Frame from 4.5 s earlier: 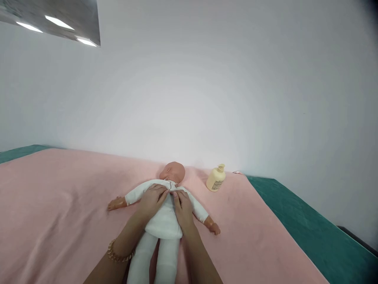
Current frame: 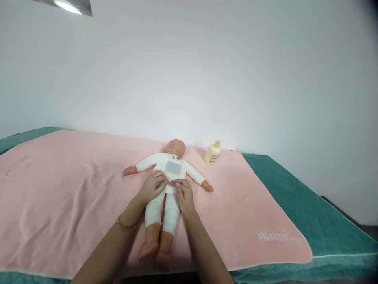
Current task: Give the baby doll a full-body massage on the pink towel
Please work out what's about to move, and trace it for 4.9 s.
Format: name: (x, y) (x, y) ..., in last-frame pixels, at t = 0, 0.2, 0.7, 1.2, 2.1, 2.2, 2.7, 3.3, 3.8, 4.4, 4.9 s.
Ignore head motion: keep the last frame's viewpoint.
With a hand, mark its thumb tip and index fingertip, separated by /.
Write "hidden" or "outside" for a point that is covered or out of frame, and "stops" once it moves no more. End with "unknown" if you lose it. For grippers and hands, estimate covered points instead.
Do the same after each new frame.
left hand: (166, 181)/(168, 184) (165, 180)/(169, 180) (165, 180)/(169, 180) (165, 179)/(169, 177) (163, 164)/(167, 167) (165, 162)/(168, 165) (172, 159)/(173, 164) (170, 160)/(172, 161) (170, 161)/(171, 162) (170, 161)/(172, 160) (166, 158)/(170, 157)
right hand: (177, 184)/(169, 184) (178, 184)/(171, 182) (177, 183)/(171, 181) (177, 184)/(171, 179) (184, 175)/(177, 176) (185, 173)/(178, 174) (180, 161)/(175, 164) (179, 161)/(174, 161) (177, 162)/(172, 163) (176, 163)/(173, 159) (179, 163)/(175, 159)

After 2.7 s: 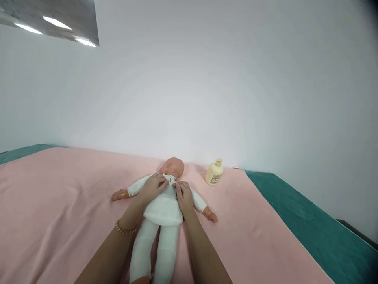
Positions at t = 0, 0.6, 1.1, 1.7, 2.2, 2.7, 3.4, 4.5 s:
left hand: (168, 181)/(169, 186) (166, 182)/(168, 183) (166, 183)/(167, 185) (166, 183)/(168, 181) (162, 180)/(166, 179) (152, 202)/(159, 206) (158, 212)/(159, 222) (159, 212)/(163, 216)
right hand: (177, 184)/(171, 187) (176, 184)/(170, 183) (173, 185)/(168, 185) (172, 186)/(169, 181) (175, 186)/(171, 180) (183, 201)/(175, 202) (172, 218)/(164, 222) (174, 213)/(166, 214)

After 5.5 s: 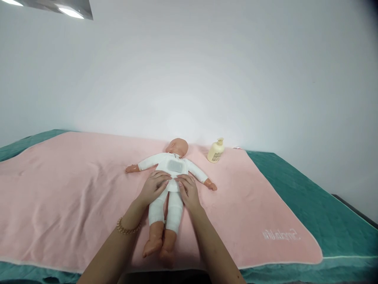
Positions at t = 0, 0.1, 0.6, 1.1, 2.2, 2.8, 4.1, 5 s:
left hand: (167, 181)/(172, 180) (168, 182)/(173, 179) (168, 179)/(172, 177) (173, 162)/(177, 161) (174, 160)/(176, 163) (174, 160)/(177, 161) (165, 183)/(170, 186) (168, 183)/(172, 185)
right hand: (180, 182)/(174, 180) (179, 183)/(174, 178) (177, 182)/(173, 178) (179, 160)/(176, 161) (179, 161)/(174, 162) (179, 161)/(176, 158) (180, 186)/(173, 187) (180, 185)/(173, 183)

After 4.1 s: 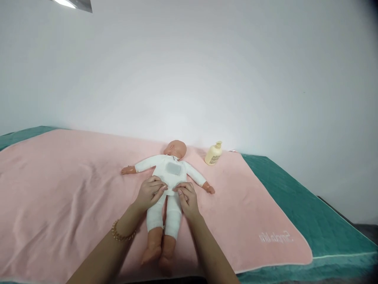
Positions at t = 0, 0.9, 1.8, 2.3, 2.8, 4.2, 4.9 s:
left hand: (164, 187)/(169, 190) (167, 186)/(171, 189) (168, 187)/(173, 184) (167, 184)/(171, 181) (167, 185)/(172, 182) (173, 166)/(174, 166) (173, 167)/(174, 163)
right hand: (180, 190)/(172, 191) (179, 188)/(172, 186) (177, 188)/(172, 183) (177, 187)/(172, 184) (175, 188)/(172, 180) (177, 164)/(172, 165) (177, 164)/(172, 163)

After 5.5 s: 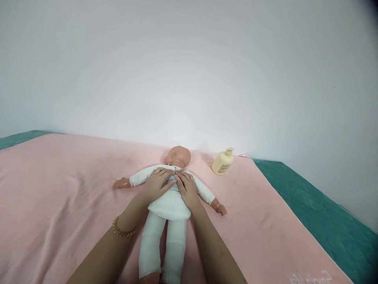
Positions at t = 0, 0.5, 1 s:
left hand: (174, 181)/(176, 176) (174, 180)/(176, 176) (157, 168)/(161, 171)
right hand: (177, 178)/(173, 172) (177, 178)/(173, 173) (193, 176)/(185, 175)

